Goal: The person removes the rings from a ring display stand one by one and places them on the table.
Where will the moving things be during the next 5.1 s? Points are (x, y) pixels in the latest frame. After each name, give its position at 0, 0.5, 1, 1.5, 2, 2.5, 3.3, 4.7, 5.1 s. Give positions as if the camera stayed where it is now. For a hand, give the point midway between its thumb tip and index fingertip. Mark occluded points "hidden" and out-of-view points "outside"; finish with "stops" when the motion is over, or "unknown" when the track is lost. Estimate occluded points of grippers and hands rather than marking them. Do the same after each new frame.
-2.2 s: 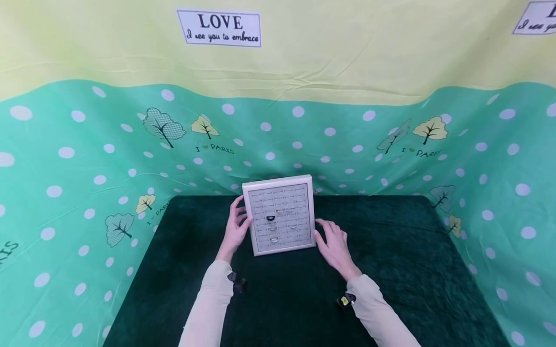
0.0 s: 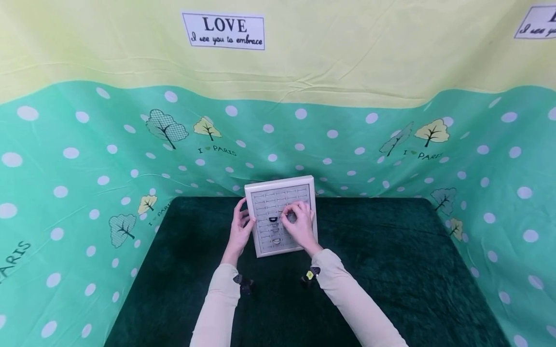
gold ring: (282, 214) (289, 217) (302, 227) (319, 238) (336, 240) (342, 241) (344, 243) hidden hidden
right hand: (279, 217) (285, 219) (298, 229) (317, 239) (333, 242) (340, 244) (342, 246) (332, 241) (327, 230)

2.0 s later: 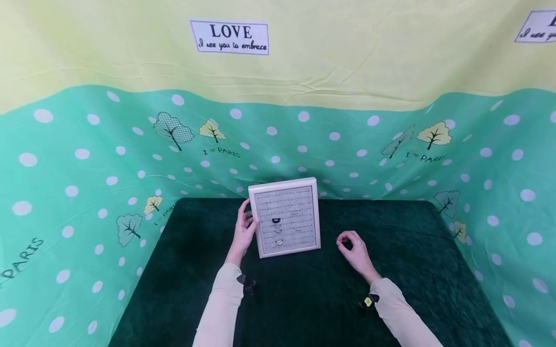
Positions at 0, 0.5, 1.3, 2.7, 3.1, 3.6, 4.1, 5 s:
right hand: (336, 243) (342, 245) (344, 247) (334, 242) (329, 231) (311, 224) (300, 217) (292, 217)

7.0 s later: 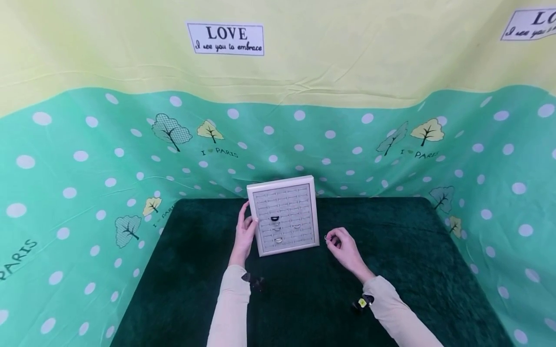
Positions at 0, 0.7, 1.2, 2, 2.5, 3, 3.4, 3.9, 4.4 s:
silver ring: (327, 238) (344, 248) (355, 245) (357, 241) stops
right hand: (325, 242) (343, 253) (354, 249) (356, 245) (357, 244) (344, 243) (329, 243) (314, 239) (293, 232)

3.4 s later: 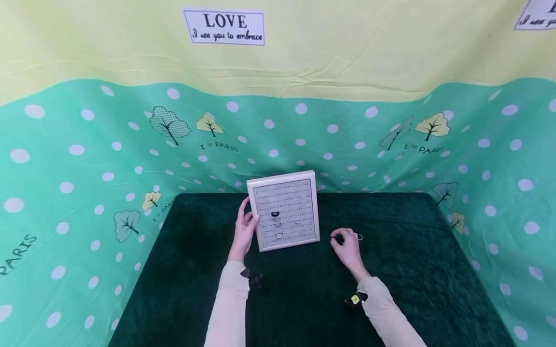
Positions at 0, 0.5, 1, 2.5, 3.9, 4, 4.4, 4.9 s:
black ring: (275, 214) (275, 214) (275, 214) (275, 215) (284, 222) (287, 224) (301, 228) (318, 233)
right hand: (330, 240) (315, 235) (294, 228) (270, 220) (281, 226) (284, 228) (298, 233) (315, 236)

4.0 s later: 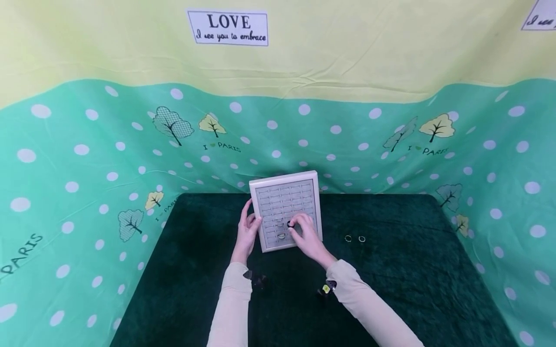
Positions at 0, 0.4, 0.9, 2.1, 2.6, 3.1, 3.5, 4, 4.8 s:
black ring: (289, 225) (303, 229) (320, 234) (360, 235) (370, 237) (374, 239) (375, 239) (375, 239) hidden
right hand: (286, 229) (300, 234) (318, 238) (358, 238) (369, 238) (374, 240) (374, 241) (375, 242) (360, 240)

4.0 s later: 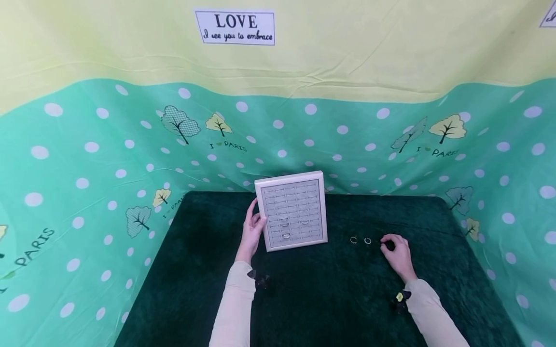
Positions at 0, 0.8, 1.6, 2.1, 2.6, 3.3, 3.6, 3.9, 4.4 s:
thin silver ring: (284, 221) (284, 221) (284, 221) (284, 221) (284, 221) (284, 221) (284, 223) (286, 225) (296, 231)
right hand: (382, 244) (365, 242) (316, 232) (294, 226) (283, 223) (280, 223) (281, 225) (284, 226) (293, 232)

